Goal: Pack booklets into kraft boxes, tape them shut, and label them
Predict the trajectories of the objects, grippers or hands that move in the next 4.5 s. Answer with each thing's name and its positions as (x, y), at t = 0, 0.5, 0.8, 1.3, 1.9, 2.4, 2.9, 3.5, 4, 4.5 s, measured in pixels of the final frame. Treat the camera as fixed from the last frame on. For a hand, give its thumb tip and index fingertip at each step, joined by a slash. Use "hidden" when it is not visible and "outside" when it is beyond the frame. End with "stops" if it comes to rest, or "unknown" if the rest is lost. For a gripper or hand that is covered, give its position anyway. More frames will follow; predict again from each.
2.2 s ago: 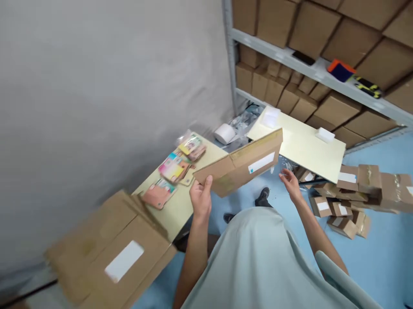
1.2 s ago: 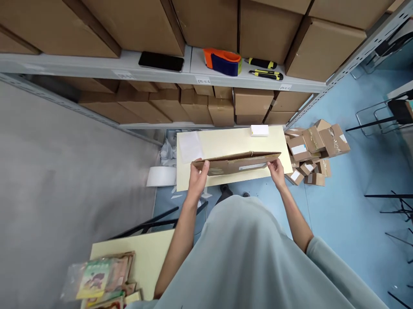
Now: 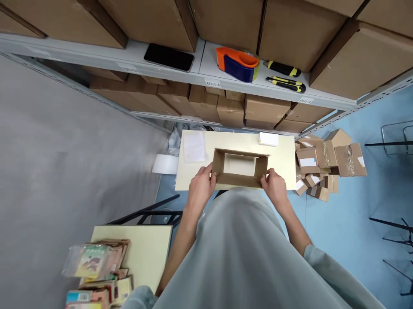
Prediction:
kraft box with white label: (240, 169) (238, 166) (237, 163) (239, 163) (240, 167) (244, 170) (254, 171) (253, 173) (247, 166) (246, 166)
left hand: (213, 173)/(215, 165) (230, 182)/(229, 170) (220, 170)/(217, 157) (221, 168)/(221, 158) (226, 167)/(222, 161) (230, 170)/(226, 163) (241, 164)/(239, 160) (239, 174)/(230, 166) (235, 166)/(231, 163) (236, 167)/(232, 161)
right hand: (263, 176)/(264, 175) (246, 190)/(247, 176) (258, 170)/(261, 166) (255, 164)/(257, 158) (263, 167)/(262, 163) (265, 172)/(264, 167) (273, 171)/(273, 166) (271, 177)/(270, 170) (267, 168)/(267, 161) (267, 169)/(269, 163)

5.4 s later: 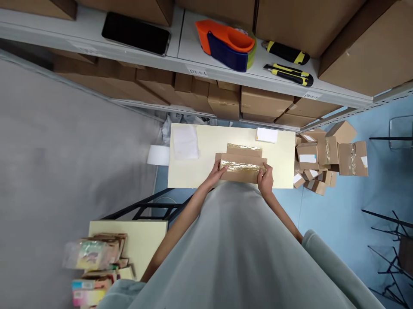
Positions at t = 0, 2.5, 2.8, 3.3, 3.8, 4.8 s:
orange and blue tape dispenser: (226, 46) (226, 46) (226, 46) (225, 43) (231, 161) (240, 167)
right hand: (262, 170)/(263, 163) (262, 168)/(263, 162) (236, 91)/(245, 74) (223, 58)/(236, 48) (232, 173)/(239, 169) (240, 174)/(248, 174)

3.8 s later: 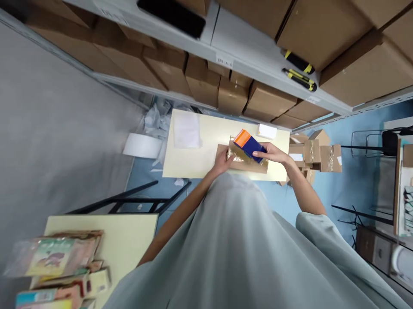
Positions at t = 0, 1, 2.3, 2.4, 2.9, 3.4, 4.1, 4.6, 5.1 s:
orange and blue tape dispenser: (249, 145) (252, 153) (252, 159) (252, 159) (252, 161) (252, 163) (258, 160) stops
left hand: (236, 155)/(235, 150) (232, 158)/(229, 150) (240, 152)/(239, 156) (240, 152)/(240, 157) (238, 159)/(238, 158) (239, 160)/(240, 159) (220, 154)/(220, 156) (224, 156)/(222, 158) (228, 158)/(224, 153)
right hand: (252, 154)/(252, 154) (254, 158)/(256, 161) (254, 164)/(258, 164) (254, 164)/(258, 164) (255, 168)/(259, 166) (254, 169)/(259, 167) (258, 165)/(265, 166) (252, 165)/(262, 164) (252, 164)/(263, 163)

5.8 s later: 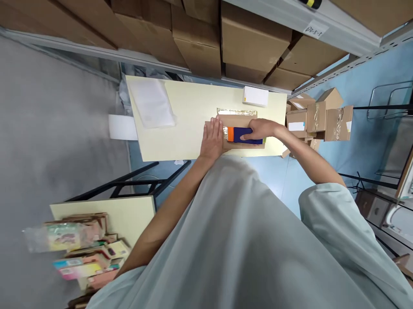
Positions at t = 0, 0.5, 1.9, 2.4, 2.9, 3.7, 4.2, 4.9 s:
kraft box with white label: (237, 131) (249, 130) (248, 128) (236, 132) (226, 137) (234, 129) (231, 132) (228, 133)
orange and blue tape dispenser: (245, 135) (288, 135) (287, 106) outside outside outside stops
left hand: (232, 142)/(222, 119) (233, 143)/(221, 120) (234, 147)/(221, 120) (227, 146)/(221, 123) (220, 149)/(216, 125) (227, 145)/(208, 119) (220, 130)/(200, 120) (221, 132)/(205, 123)
right hand: (240, 140)/(250, 138) (282, 141)/(291, 142) (282, 114)/(291, 113) outside outside (243, 138)/(256, 127) (242, 132)/(257, 123) (253, 126)/(256, 125)

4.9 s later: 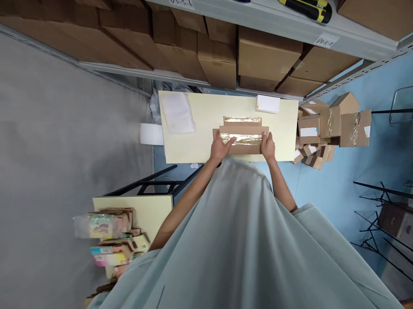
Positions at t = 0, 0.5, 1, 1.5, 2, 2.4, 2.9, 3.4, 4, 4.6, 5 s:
kraft box with white label: (242, 137) (233, 120) (231, 130) (227, 128) (228, 133) (227, 132) (228, 129) (232, 134) (235, 135) (226, 134) (227, 136)
left hand: (234, 137)/(220, 129) (215, 147)/(207, 131) (215, 146)/(213, 137) (213, 132)/(207, 125) (199, 135)/(206, 133) (207, 140)/(205, 132) (217, 157)/(205, 133) (218, 154)/(205, 131) (219, 150)/(209, 126) (190, 142)/(183, 130) (173, 126)/(168, 120)
right hand: (264, 131)/(267, 130) (255, 143)/(253, 139) (248, 146)/(249, 141) (247, 128)/(247, 124) (256, 137)/(254, 139) (252, 131)/(251, 129) (239, 132)/(244, 111) (263, 130)/(266, 117) (255, 139)/(253, 139) (228, 133)/(236, 118) (176, 122)/(186, 118)

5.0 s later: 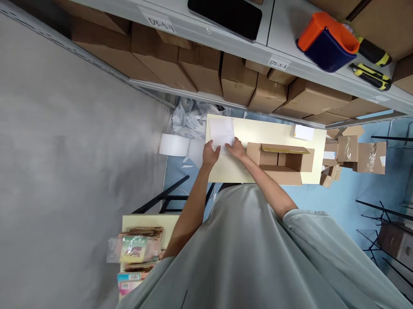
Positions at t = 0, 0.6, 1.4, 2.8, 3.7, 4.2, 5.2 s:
white bubble wrap sheet: (221, 132) (216, 134) (298, 162) (294, 144) (272, 160) (267, 157) (281, 157)
left hand: (220, 146)/(213, 140) (213, 138)/(213, 137) (298, 168)/(287, 159) (273, 176)/(265, 152) (278, 178)/(260, 148) (274, 177)/(261, 149) (260, 166)/(252, 151)
right hand: (225, 144)/(231, 139) (218, 139)/(220, 139) (310, 171)/(301, 163) (308, 155)/(299, 144) (285, 162)/(275, 158) (279, 158)/(273, 153) (303, 148)/(301, 136)

